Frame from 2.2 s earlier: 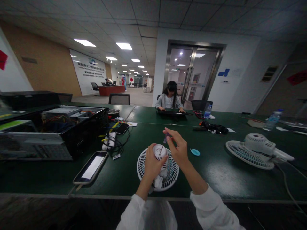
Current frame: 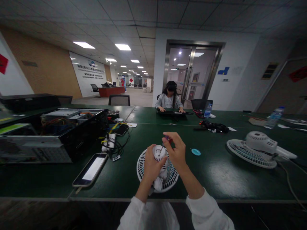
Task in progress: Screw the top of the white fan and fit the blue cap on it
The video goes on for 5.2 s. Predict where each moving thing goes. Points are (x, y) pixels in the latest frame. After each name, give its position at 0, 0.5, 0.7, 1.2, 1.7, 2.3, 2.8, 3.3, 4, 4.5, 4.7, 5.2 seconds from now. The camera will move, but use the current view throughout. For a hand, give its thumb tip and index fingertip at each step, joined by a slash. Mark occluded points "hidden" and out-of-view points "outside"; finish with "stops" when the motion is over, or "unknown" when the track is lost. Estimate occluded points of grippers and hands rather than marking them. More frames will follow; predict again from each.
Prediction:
right hand: (165, 139)/(162, 134) (168, 139)/(162, 135) (166, 139)/(163, 136) (167, 140)/(162, 131) (165, 139)/(160, 130) (167, 138)/(162, 130) (168, 140)/(162, 128) (166, 137)/(156, 133) (160, 136)/(169, 137) (156, 132)/(169, 136) (155, 131)/(168, 138) (160, 130)/(164, 134)

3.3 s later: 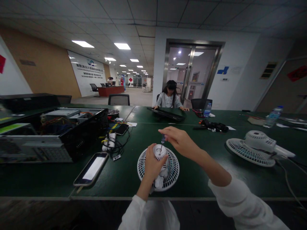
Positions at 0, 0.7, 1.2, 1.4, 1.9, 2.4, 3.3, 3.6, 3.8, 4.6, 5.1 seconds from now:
right hand: (166, 136)/(156, 132) (160, 136)/(169, 136) (156, 131)/(169, 135) (155, 131)/(168, 137) (160, 129)/(164, 133) (166, 132)/(160, 132) (161, 136)/(162, 139) (164, 137)/(163, 138) (164, 136)/(167, 139) (163, 138)/(168, 140) (164, 143)/(163, 141)

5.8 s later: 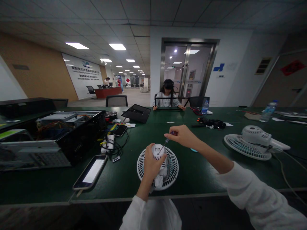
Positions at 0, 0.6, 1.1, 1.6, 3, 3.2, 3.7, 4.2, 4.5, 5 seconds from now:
small screwdriver with purple handle: (167, 140) (171, 138) (182, 149) stops
round blue cap: (194, 150) (194, 150) (194, 150) (194, 148) (151, 152) stops
right hand: (164, 135)/(171, 139) (171, 131)/(176, 136) (183, 151)/(183, 151) (196, 148)/(192, 146) (159, 149)/(154, 150) (159, 149)/(154, 150) (157, 151)/(155, 150) (157, 148)/(157, 147) (157, 147)/(156, 143) (155, 147)/(153, 144)

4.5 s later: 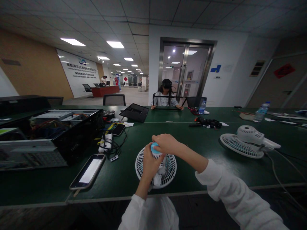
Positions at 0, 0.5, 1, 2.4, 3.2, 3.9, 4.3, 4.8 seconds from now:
right hand: (155, 146)/(154, 142) (154, 146)/(152, 143) (158, 144)/(155, 144) (153, 148)/(156, 145) (161, 148)/(154, 146) (157, 151)/(155, 146) (156, 151)/(156, 146) (153, 147)/(155, 144)

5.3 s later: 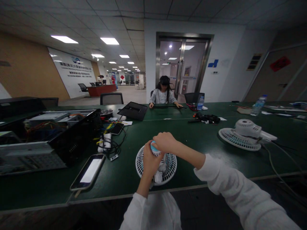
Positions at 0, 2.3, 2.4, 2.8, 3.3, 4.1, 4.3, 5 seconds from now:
right hand: (152, 143)/(156, 142) (161, 164)/(154, 164) (159, 145)/(154, 145) (159, 147)/(153, 145) (156, 148)/(156, 144) (153, 144)/(155, 143) stops

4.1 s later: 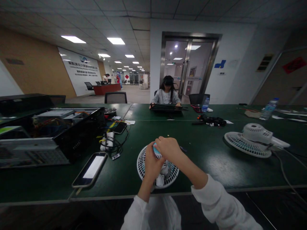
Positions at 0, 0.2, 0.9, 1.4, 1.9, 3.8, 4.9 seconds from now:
right hand: (155, 145)/(157, 144) (155, 143)/(158, 144) (156, 145)/(157, 145) (160, 150)/(157, 145) (158, 150)/(159, 146) (157, 144)/(155, 149) (161, 149)/(157, 144)

